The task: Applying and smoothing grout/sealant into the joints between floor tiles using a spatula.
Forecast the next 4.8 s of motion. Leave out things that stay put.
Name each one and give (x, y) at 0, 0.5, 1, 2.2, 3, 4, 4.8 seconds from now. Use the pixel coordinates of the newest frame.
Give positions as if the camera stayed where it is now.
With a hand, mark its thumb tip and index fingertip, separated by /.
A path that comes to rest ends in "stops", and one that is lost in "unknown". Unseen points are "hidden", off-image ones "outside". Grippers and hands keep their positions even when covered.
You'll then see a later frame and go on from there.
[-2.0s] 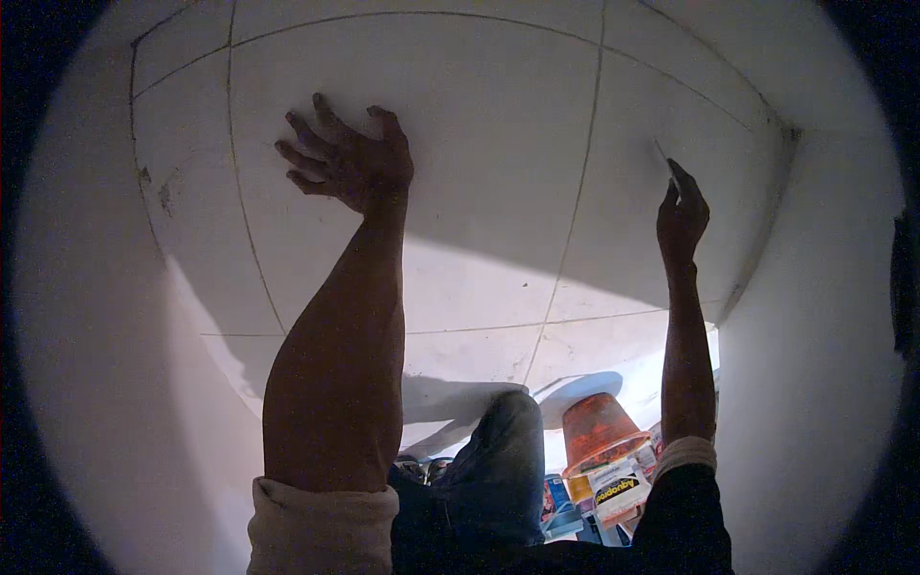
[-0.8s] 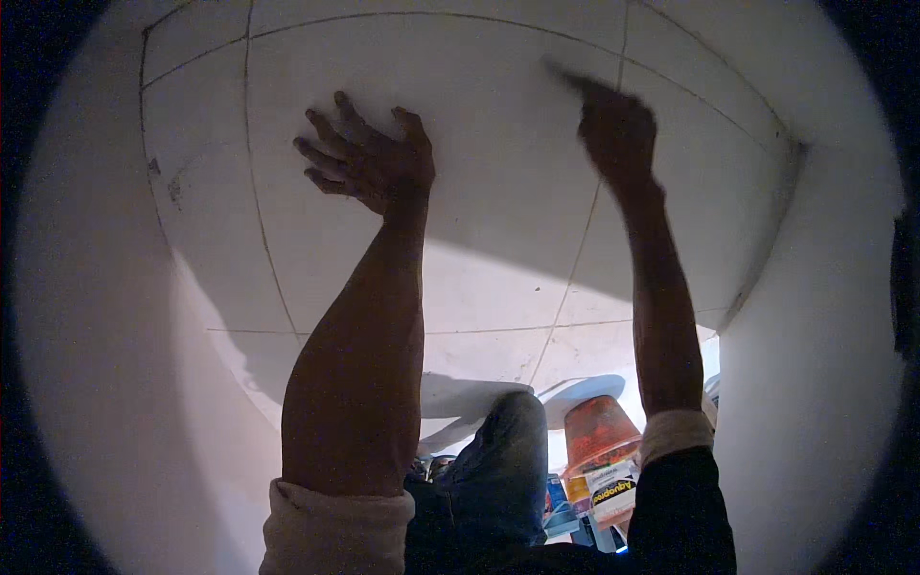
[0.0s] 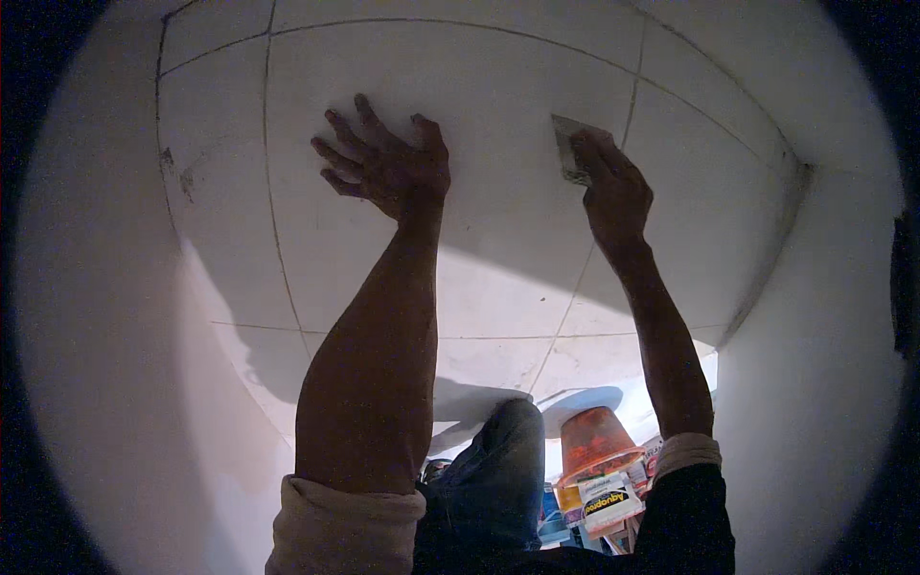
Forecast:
flat rectangular scraper spatula: (579, 148) (597, 73) (591, 14) (536, 221) (480, 308) (521, 372) (228, 81)
left hand: (415, 116)/(359, 99) (416, 120)/(356, 98) (417, 118)/(355, 97) (421, 111)/(366, 94) (415, 341)/(428, 326) (427, 302)/(420, 286) (251, 168)/(222, 155)
right hand: (605, 148)/(586, 117) (622, 126)/(602, 93) (618, 64)/(602, 38) (554, 243)/(556, 216) (481, 320)/(489, 299) (525, 374)/(529, 368) (253, 62)/(231, 80)

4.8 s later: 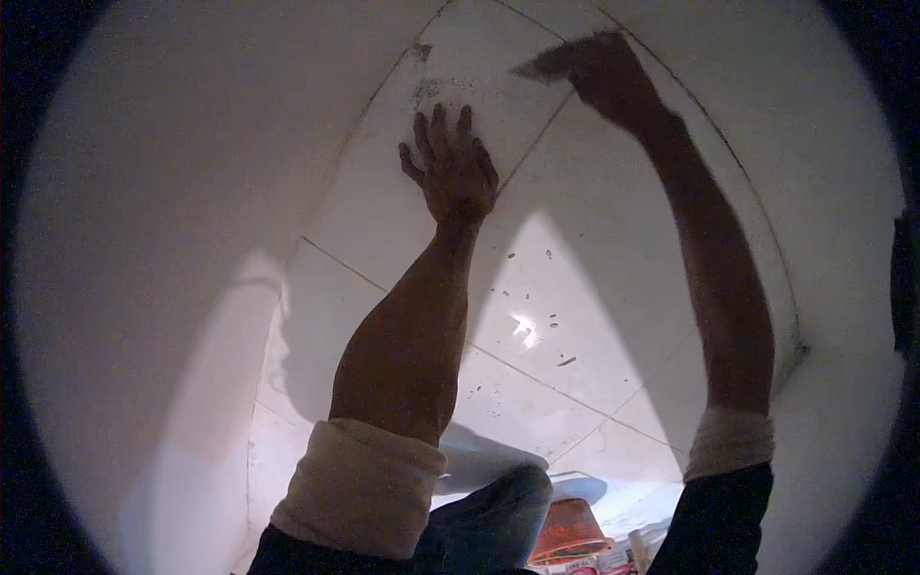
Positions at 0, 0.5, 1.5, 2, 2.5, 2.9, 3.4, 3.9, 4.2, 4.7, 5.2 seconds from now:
flat rectangular scraper spatula: (543, 68) (556, 62) (621, 87) (601, 88) (562, 173) (668, 60) (635, 97) (613, 102) (580, 22) (585, 11) (531, 66)
right hand: (577, 77)/(547, 69) (595, 76)/(565, 72) (646, 119)/(629, 104) (618, 115)/(599, 94) (587, 175)/(565, 162) (671, 75)/(664, 58) (653, 114)/(637, 95) (631, 114)/(609, 94) (615, 31)/(585, 16) (616, 42)/(581, 24) (564, 62)/(551, 52)

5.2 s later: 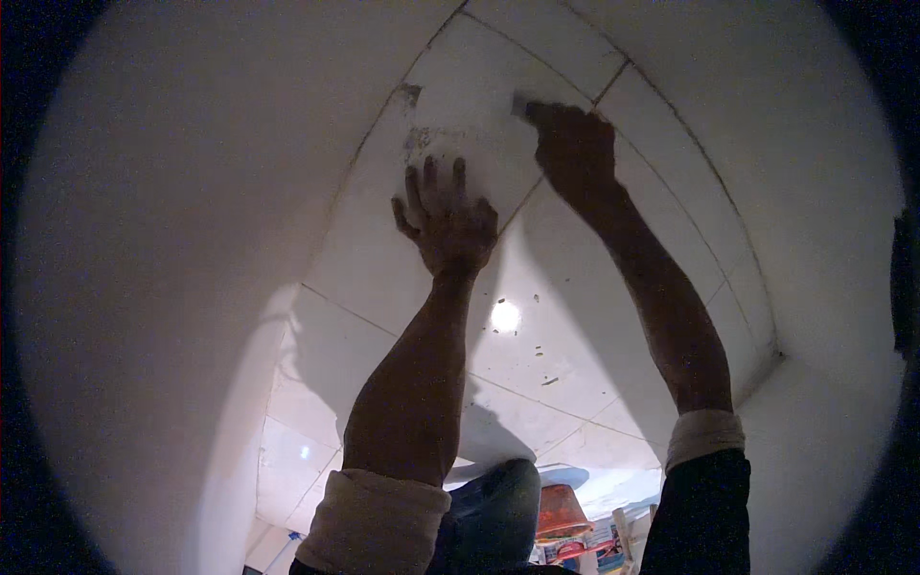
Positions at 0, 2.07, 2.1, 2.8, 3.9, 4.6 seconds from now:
flat rectangular scraper spatula: (528, 108) (555, 72) (560, 69) (579, 46) (540, 89) (529, 90)
right hand: (563, 106)/(549, 91) (583, 75)/(571, 59) (583, 76)/(573, 59) (572, 77)/(568, 55) (537, 126)/(524, 103) (520, 124)/(525, 101)

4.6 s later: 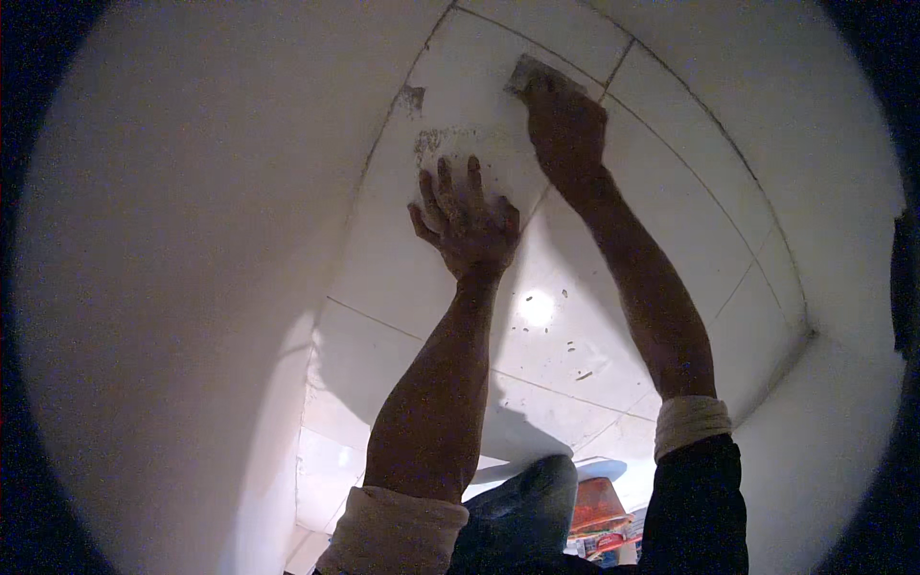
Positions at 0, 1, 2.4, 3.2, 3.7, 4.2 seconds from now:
flat rectangular scraper spatula: (535, 79) (529, 77) (583, 6) (562, 65) (667, 96) (666, 97)
right hand: (530, 115)/(532, 91) (526, 113)/(527, 90) (583, 40)/(566, 19) (563, 95)/(556, 83) (669, 124)/(661, 94) (672, 120)/(658, 100)

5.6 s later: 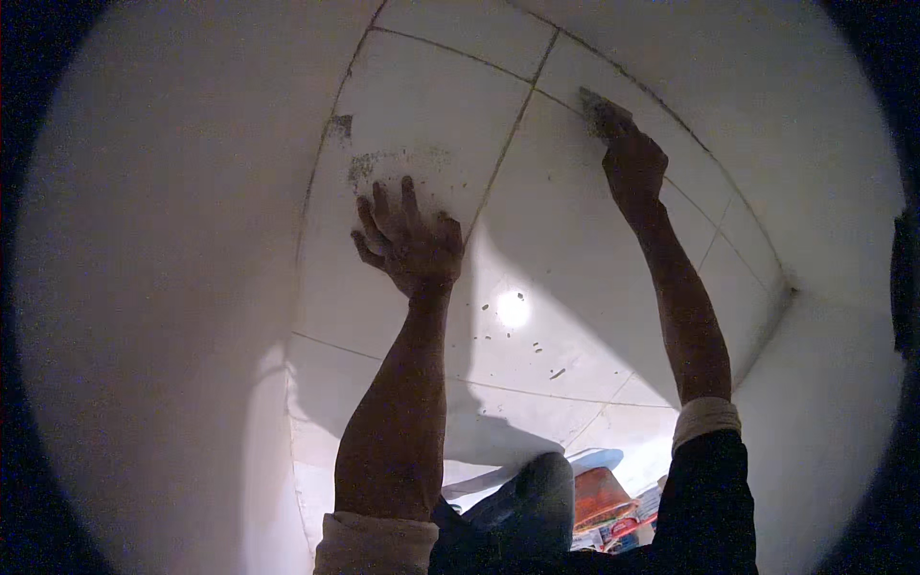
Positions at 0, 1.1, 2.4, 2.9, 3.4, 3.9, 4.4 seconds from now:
flat rectangular scraper spatula: (602, 114) (504, 92) (495, 41) (496, 31) (455, 7) outside outside
right hand: (621, 125)/(602, 94) (527, 118)/(516, 82) (508, 54)/(507, 37) (507, 47)/(502, 28) (464, 26)/(463, 14) (443, 18)/(443, 9) (423, 13)/(417, 0)

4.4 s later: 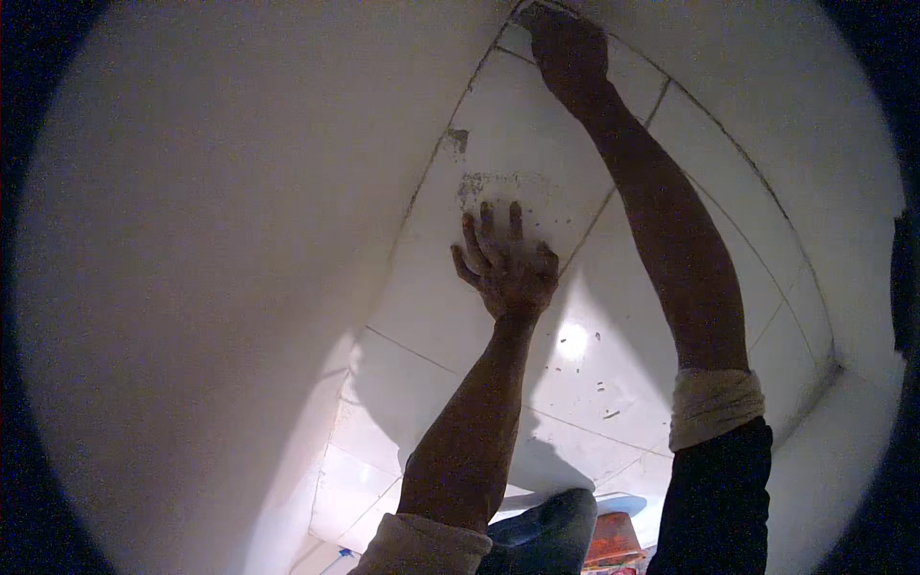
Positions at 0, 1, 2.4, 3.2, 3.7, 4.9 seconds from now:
flat rectangular scraper spatula: (532, 17) (508, 60) (519, 92) (519, 91) (554, 18) (439, 233)
right hand: (543, 42)/(538, 28) (520, 86)/(516, 74) (558, 95)/(512, 82) (547, 93)/(506, 80) (577, 42)/(545, 21) (461, 236)/(459, 228)

